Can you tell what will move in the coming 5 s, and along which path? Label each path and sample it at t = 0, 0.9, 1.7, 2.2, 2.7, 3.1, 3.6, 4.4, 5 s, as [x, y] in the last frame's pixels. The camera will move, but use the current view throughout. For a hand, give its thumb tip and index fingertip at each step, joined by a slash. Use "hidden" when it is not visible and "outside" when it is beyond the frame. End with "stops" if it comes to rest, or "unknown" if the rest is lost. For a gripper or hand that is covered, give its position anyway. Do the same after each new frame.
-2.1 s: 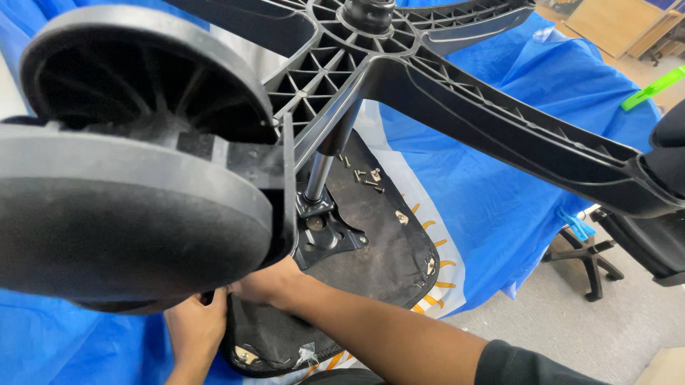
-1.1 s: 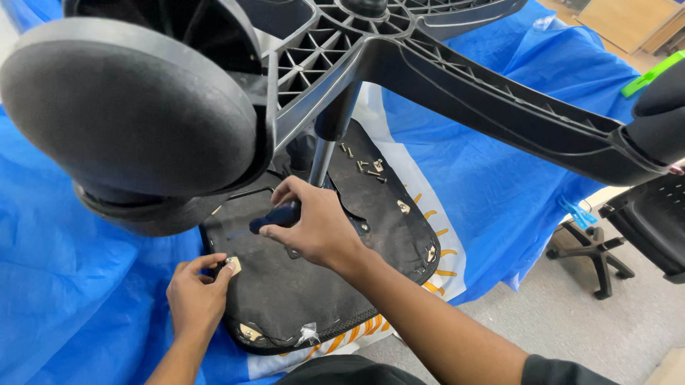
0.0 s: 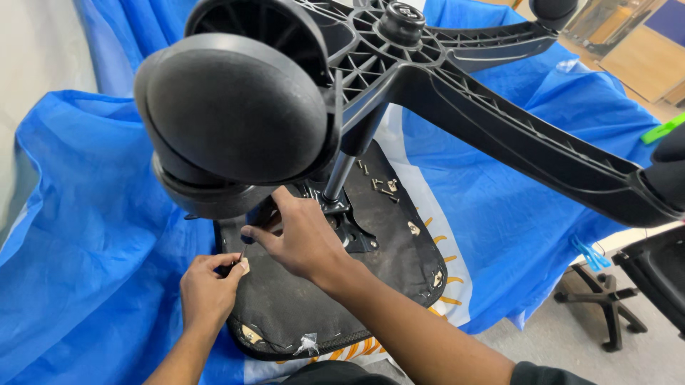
black and blue screwdriver: [255, 219] [243, 226] [246, 233] [254, 230] [253, 230] [245, 231] [244, 228] [246, 231] [253, 233]
left hand: [246, 263]/[237, 256] [242, 267]/[236, 253] [257, 239]/[234, 216] [252, 241]/[238, 215] [259, 238]/[234, 222] [245, 237]/[228, 209] [242, 238]/[230, 204] [245, 233]/[219, 211] [261, 236]/[233, 209]
right hand: [245, 231]/[265, 214] [246, 212]/[237, 197] [243, 237]/[233, 204] [259, 233]/[237, 203] [259, 225]/[237, 204] [238, 233]/[236, 212] [239, 237]/[239, 208] [247, 231]/[234, 208] [248, 230]/[239, 214]

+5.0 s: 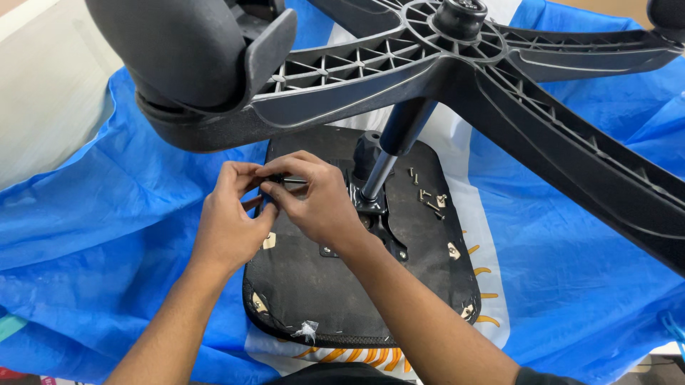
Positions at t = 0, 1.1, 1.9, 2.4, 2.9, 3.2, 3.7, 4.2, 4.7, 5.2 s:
left hand: [278, 201]/[260, 169] [284, 202]/[265, 174] [278, 194]/[265, 170] [275, 191]/[261, 165] [276, 189]/[264, 166] [275, 195]/[274, 163] [275, 195]/[266, 151] [275, 195]/[265, 151] stops
right hand: [262, 188]/[258, 170] [269, 187]/[267, 171] [271, 179]/[266, 166] [272, 182]/[269, 166] [269, 181]/[271, 167] [269, 177]/[281, 172] [270, 179]/[275, 164] [270, 180]/[269, 160] [268, 181]/[273, 163] [267, 188]/[268, 170]

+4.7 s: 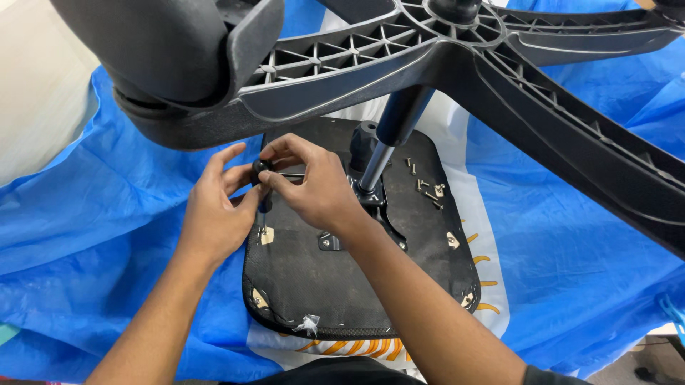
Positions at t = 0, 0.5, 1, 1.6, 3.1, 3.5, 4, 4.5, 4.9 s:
left hand: [266, 186]/[249, 147] [267, 201]/[251, 146] [272, 203]/[241, 146] [262, 200]/[260, 176] [271, 198]/[268, 170] [270, 194]/[247, 165] [277, 193]/[262, 163] [278, 191]/[263, 160] [274, 196]/[253, 161]
right hand: [259, 177]/[264, 158] [259, 184]/[259, 165] [253, 183]/[249, 162] [259, 193]/[252, 163] [261, 188]/[261, 170] [257, 177]/[264, 161] [255, 184]/[284, 177] [255, 185]/[272, 169] [260, 184]/[272, 152]

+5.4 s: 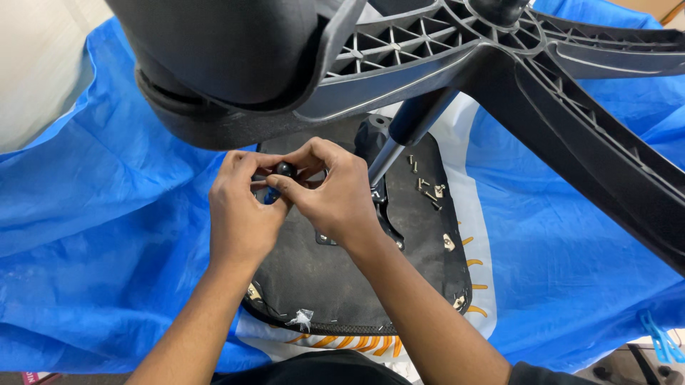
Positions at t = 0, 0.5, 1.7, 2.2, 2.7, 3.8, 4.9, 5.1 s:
black and blue screwdriver: [278, 182] [282, 179] [273, 189] [269, 191] [281, 190] [252, 175] [260, 187] [260, 189]
left hand: [291, 186]/[280, 160] [288, 185]/[271, 158] [291, 197]/[270, 161] [280, 197]/[259, 168] [287, 200]/[284, 163] [257, 185]/[226, 144] [269, 190]/[233, 132] [268, 201]/[260, 165]
right hand: [274, 179]/[286, 167] [283, 174]/[276, 152] [257, 183]/[279, 169] [271, 189]/[268, 162] [270, 183]/[301, 183] [251, 178]/[259, 160] [257, 182]/[253, 157] [250, 190]/[262, 171]

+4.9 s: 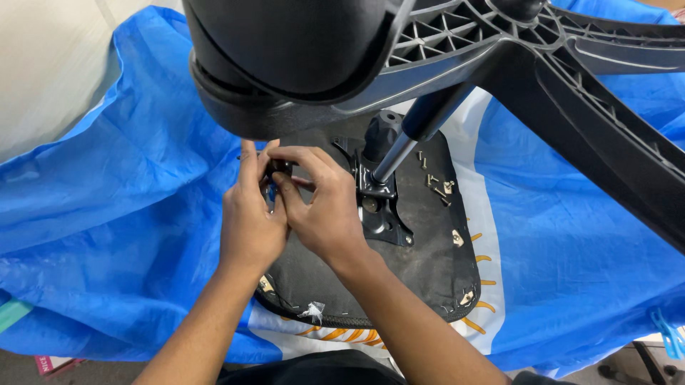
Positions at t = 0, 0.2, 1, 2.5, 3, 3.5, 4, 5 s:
black and blue screwdriver: [275, 180] [275, 181] [284, 182] [270, 189] [274, 200] [279, 198] stops
left hand: [282, 183]/[249, 125] [281, 194]/[275, 158] [290, 191]/[279, 168] [287, 192]/[258, 168] [286, 197]/[267, 171] [295, 196]/[282, 172] [299, 201]/[289, 188] [281, 192]/[278, 180]
right hand: [273, 175]/[270, 150] [266, 183]/[278, 164] [269, 186]/[291, 166] [274, 188]/[271, 162] [272, 185]/[285, 168] [277, 186]/[290, 172] [286, 183]/[296, 174] [288, 185]/[288, 176]

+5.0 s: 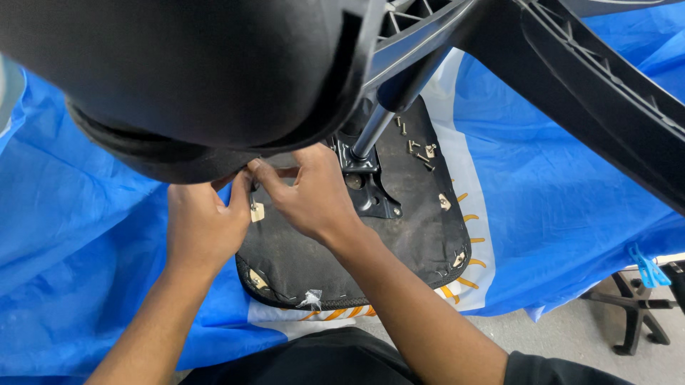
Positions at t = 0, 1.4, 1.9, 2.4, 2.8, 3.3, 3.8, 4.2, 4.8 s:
black and blue screwdriver: [252, 176] [253, 169] [248, 170] [249, 175] [249, 167] [249, 172] [249, 161] [257, 162] [252, 157]
left hand: [248, 172]/[243, 158] [260, 169]/[254, 151] [253, 172]/[246, 155] [256, 174]/[244, 145] [255, 174]/[248, 150] [268, 177]/[244, 135] [259, 168]/[244, 130] [272, 168]/[246, 137] [256, 170]/[237, 127]
right hand: [256, 164]/[254, 154] [255, 163]/[248, 142] [250, 161]/[247, 145] [244, 163]/[245, 139] [241, 165]/[255, 145] [247, 156]/[253, 141] [250, 152]/[250, 130] [243, 155]/[257, 140] [246, 149]/[249, 134]

